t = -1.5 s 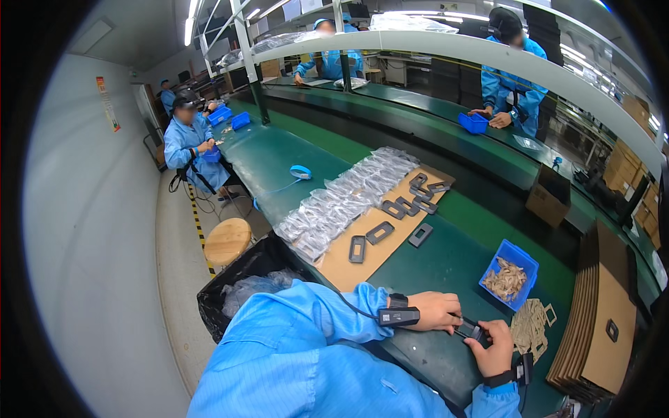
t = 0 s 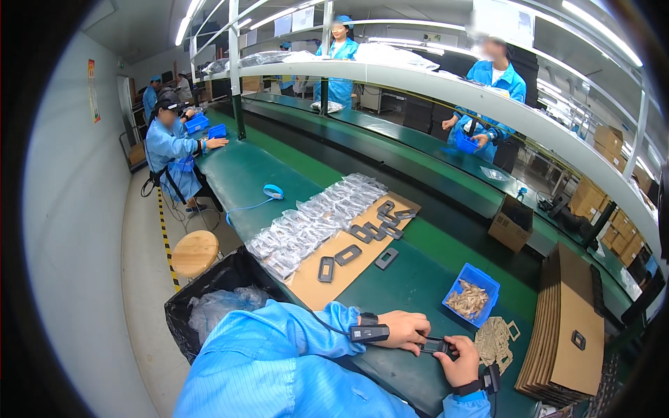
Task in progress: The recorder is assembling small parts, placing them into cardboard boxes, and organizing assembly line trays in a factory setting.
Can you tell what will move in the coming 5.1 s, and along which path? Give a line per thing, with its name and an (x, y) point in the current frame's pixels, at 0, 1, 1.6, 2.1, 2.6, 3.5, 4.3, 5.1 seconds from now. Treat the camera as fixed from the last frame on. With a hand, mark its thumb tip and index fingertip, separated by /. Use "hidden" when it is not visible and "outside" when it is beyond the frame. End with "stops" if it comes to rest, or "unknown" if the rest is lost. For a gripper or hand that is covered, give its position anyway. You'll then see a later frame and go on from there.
black plastic frame housing: (435, 346) (437, 346) (428, 350) (425, 350) (429, 357) (478, 315) (468, 311) (485, 310)
left hand: (416, 354)/(421, 344) (418, 356)/(423, 350) (420, 332)/(420, 330) (427, 338)/(422, 331) (426, 353)/(427, 344) (479, 314)/(480, 309) (464, 300)/(464, 297) (459, 292)/(459, 289)
right hand: (435, 356)/(447, 340) (439, 356)/(447, 340) (444, 346)/(448, 352) (439, 342)/(441, 350) (442, 355)/(449, 353) (487, 319)/(487, 314) (463, 326)/(473, 313) (492, 319)/(494, 310)

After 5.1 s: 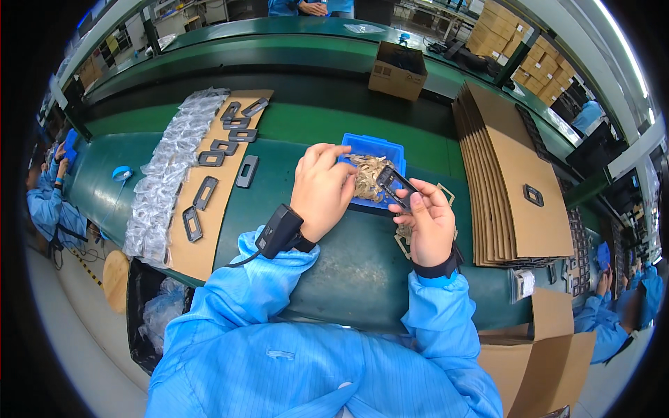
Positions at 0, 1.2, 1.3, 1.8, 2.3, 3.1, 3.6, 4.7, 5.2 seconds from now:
black plastic frame housing: (396, 187) (392, 215) (393, 215) (393, 214) (393, 216) (388, 218) (386, 205) (375, 196) hidden
left hand: (351, 176)/(349, 172) (387, 216)/(393, 200) (387, 215)/(394, 200) (386, 212)/(394, 198) (386, 212)/(393, 200) (385, 212)/(387, 205) (386, 210)/(389, 189) (367, 196)/(363, 188) (382, 205)/(383, 195)
right hand: (410, 197)/(410, 183) (407, 213)/(404, 204) (408, 213)/(405, 204) (408, 211)/(404, 201) (408, 210)/(402, 201) (406, 207)/(398, 201) (382, 214)/(394, 183) (379, 213)/(380, 187) (392, 214)/(390, 188)

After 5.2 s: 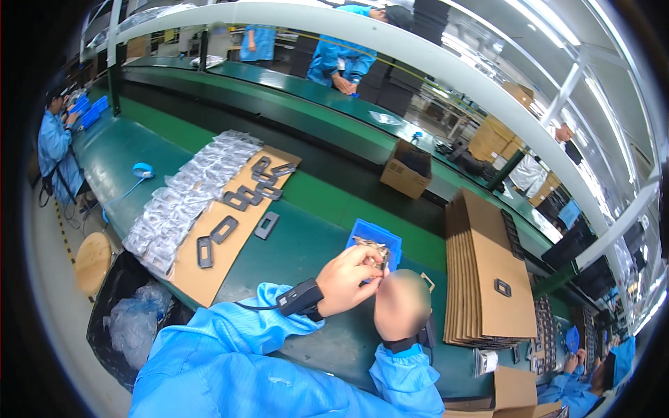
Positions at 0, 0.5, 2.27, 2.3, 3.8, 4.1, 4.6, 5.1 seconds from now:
black plastic frame housing: hidden hidden (379, 283) (379, 283) (381, 292) (384, 295) (381, 310) (496, 305)
left hand: (377, 281)/(380, 274) (369, 267)/(368, 263) (376, 278)/(382, 271) (377, 279)/(382, 272) (375, 285)/(380, 277) (377, 287)/(382, 282) (377, 296)/(383, 291) (371, 267)/(375, 265)
right hand: (382, 290)/(386, 270) (379, 293)/(387, 273) (393, 284)/(391, 278) (393, 284)/(391, 278) (405, 281)/(393, 282) (404, 283)/(393, 284) (387, 329)/(390, 319) (502, 315)/(504, 313)

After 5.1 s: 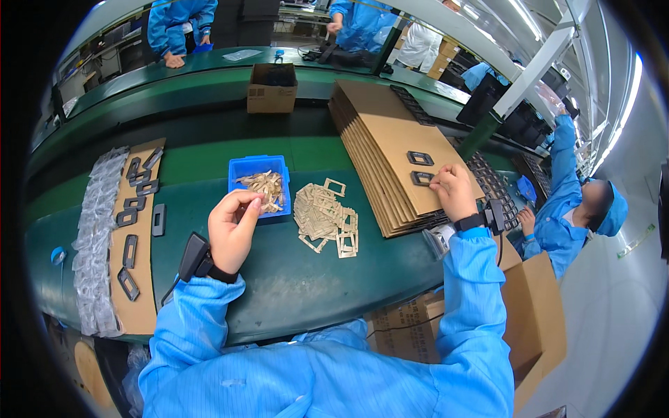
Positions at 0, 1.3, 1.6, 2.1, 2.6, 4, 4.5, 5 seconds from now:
small open SF cardboard box: (272, 88) (272, 88) (276, 92) (125, 138) (107, 383) (109, 365) (105, 360) (108, 375)
left hand: (258, 202)/(262, 198) (260, 97)/(271, 81) (259, 113)/(263, 113) (86, 181)/(85, 167) outside/(123, 414) (112, 404)/(111, 399) (110, 403)/(110, 397) (107, 409)/(103, 401)
right hand: (435, 187)/(436, 184) (295, 243)/(302, 241) (299, 244)/(307, 243) (311, 230)/(314, 230) (317, 218)/(317, 218) (315, 220)/(316, 220) (316, 222)/(317, 223) (312, 220)/(312, 220)

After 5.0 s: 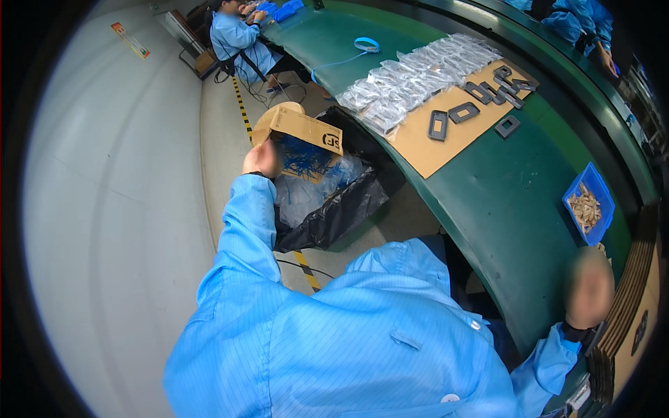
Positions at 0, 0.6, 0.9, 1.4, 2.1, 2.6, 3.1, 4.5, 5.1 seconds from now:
small open SF cardboard box: (300, 139) (287, 111) (510, 169) (578, 241) (543, 230) (553, 237) (561, 214) (403, 121) (392, 128)
large clump of blue film strips: (301, 159) (384, 168) (455, 180) (585, 215) (557, 172) (589, 241) (573, 193) (334, 172) (332, 174)
small bunch of blue film strips: hidden hidden hidden hidden hidden hidden (556, 233) (418, 137) (410, 146)
left hand: (258, 146)/(263, 140) (274, 98)/(277, 86) (539, 213)/(528, 191) (553, 205)/(570, 176) (518, 267)/(560, 211) (526, 227)/(557, 229) (533, 185)/(541, 184) (342, 190)/(350, 167) (330, 191)/(335, 180)
right hand: (590, 272)/(590, 272) (593, 278)/(596, 274) (505, 307)/(591, 236) (542, 312)/(603, 294) (497, 288)/(579, 284) (506, 291)/(580, 283) (539, 282)/(593, 262) (425, 175)/(490, 126) (410, 184)/(474, 132)

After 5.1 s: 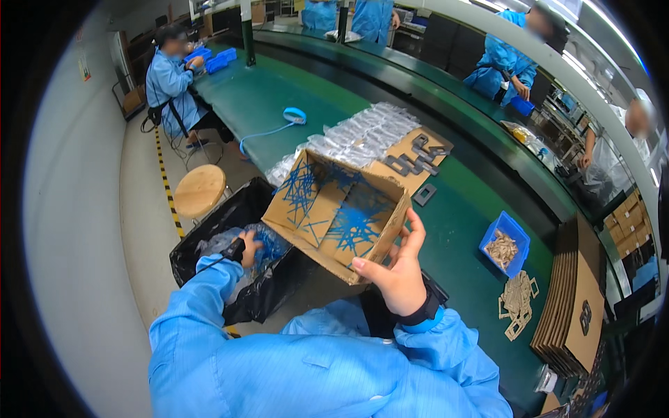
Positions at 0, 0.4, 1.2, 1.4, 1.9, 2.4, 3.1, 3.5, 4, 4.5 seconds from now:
small open SF cardboard box: (338, 212) (351, 211) (340, 221) (325, 230) (303, 247) (309, 254) (306, 261) (318, 256) (300, 237) (309, 229)
small bunch of blue film strips: (353, 227) (367, 225) (357, 229) (346, 233) (325, 249) (308, 262) (294, 251) (298, 263) (269, 253) (252, 246)
left hand: (257, 258)/(260, 246) (250, 250)/(255, 241) (237, 227)/(238, 218) (251, 206)/(249, 193) (310, 281)/(346, 256) (305, 260)/(312, 253) (269, 256)/(274, 242) (291, 275)/(293, 243) (277, 258)/(282, 252) (242, 272)/(244, 248)
right hand: (357, 262)/(406, 210) (375, 262)/(423, 209) (366, 272)/(415, 213) (349, 278)/(394, 213) (338, 284)/(363, 218) (353, 289)/(370, 229) (352, 279)/(369, 229) (351, 279)/(377, 222) (320, 262)/(340, 211) (327, 256)/(351, 203)

